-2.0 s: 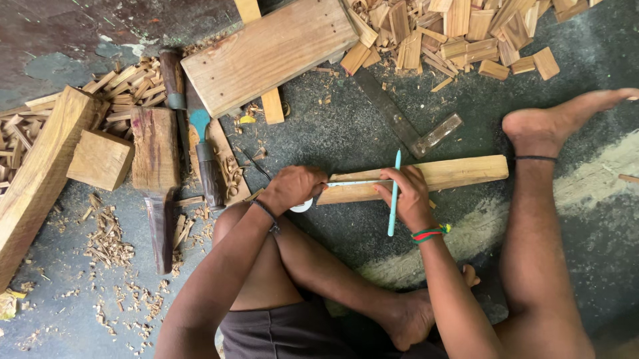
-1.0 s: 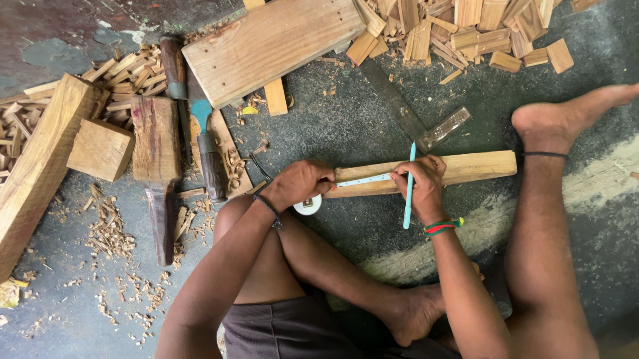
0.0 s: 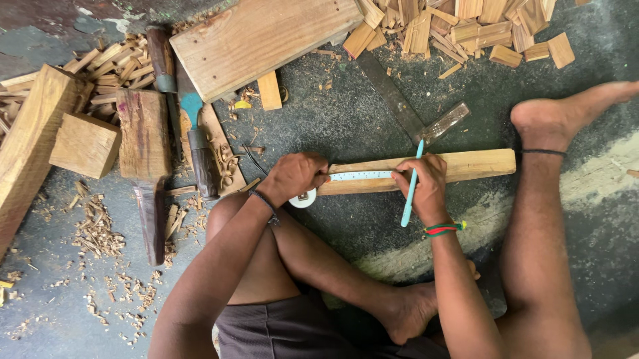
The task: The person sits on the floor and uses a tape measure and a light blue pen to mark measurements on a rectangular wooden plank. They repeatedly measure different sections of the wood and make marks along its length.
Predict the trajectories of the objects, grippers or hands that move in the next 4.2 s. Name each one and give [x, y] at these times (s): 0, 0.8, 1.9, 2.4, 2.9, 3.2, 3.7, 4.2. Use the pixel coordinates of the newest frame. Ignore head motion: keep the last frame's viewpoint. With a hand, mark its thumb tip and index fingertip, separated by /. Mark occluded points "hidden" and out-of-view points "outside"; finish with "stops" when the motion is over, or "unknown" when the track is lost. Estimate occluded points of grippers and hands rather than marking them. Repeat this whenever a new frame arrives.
light blue pen: [412, 183] [407, 183] [400, 185] [399, 186] [426, 181] [429, 210] [400, 210] [381, 218]
right hand: [392, 173]/[402, 168] [387, 172]/[398, 171] [382, 172]/[392, 170] [381, 174]/[392, 170] [410, 164]/[417, 150] [420, 193]/[397, 175] [372, 188]/[370, 176] [353, 195]/[355, 187]

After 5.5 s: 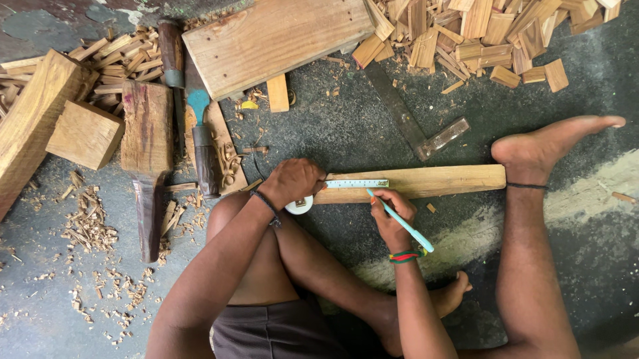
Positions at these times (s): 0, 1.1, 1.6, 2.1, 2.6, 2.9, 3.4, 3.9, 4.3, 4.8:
light blue pen: [401, 221] [424, 217] [429, 213] [426, 211] [390, 198] [386, 199] [380, 198] [380, 199] [372, 200] [371, 198]
right hand: [374, 198]/[375, 193] [398, 195]/[396, 190] [416, 187]/[417, 175] [416, 184]/[410, 176] [373, 183]/[380, 171] [374, 183]/[378, 177] [370, 183]/[373, 176] [367, 183]/[371, 175] [361, 183]/[364, 178] [359, 181]/[363, 177]

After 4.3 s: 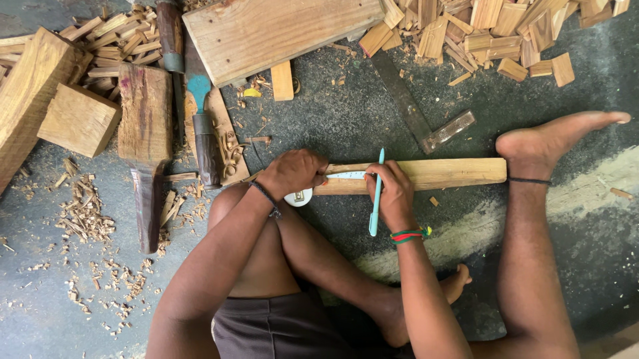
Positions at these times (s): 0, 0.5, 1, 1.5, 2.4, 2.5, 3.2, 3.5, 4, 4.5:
white tape measure: [299, 196] [299, 195] [297, 193] [296, 193] [298, 194] [299, 194] [296, 191] [297, 194] [295, 190] [291, 183]
light blue pen: [377, 192] [376, 191] [378, 193] [377, 192] [388, 184] [384, 180] [385, 171] [382, 172] [385, 165] [390, 171]
long narrow wooden plank: [410, 176] [410, 176] [410, 176] [410, 176] [413, 171] [414, 171] [415, 165] stops
left hand: [326, 181]/[318, 172] [324, 178]/[321, 171] [325, 177]/[318, 171] [321, 174]/[318, 173] [325, 176]/[314, 170] [325, 176]/[313, 171] [322, 171]/[313, 171] [324, 173]/[315, 174] [320, 170]/[311, 170] [318, 168]/[311, 171]
right hand: [367, 175]/[370, 170] [365, 174]/[369, 170] [364, 175]/[370, 172] [363, 175]/[371, 173] [377, 162]/[383, 158] [376, 157]/[383, 156] [382, 146]/[387, 147] [378, 146]/[383, 147] [384, 140]/[388, 139] [385, 145]/[388, 145]

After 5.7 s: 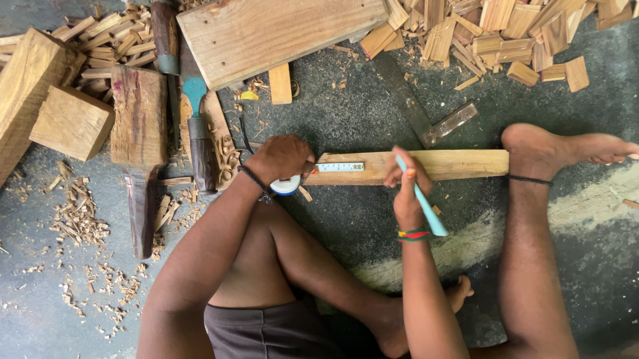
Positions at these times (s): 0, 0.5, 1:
light blue pen: [421, 197] [422, 200] [409, 194]
right hand: [413, 172]/[394, 154] [389, 172]/[392, 164] [376, 177]/[377, 168]

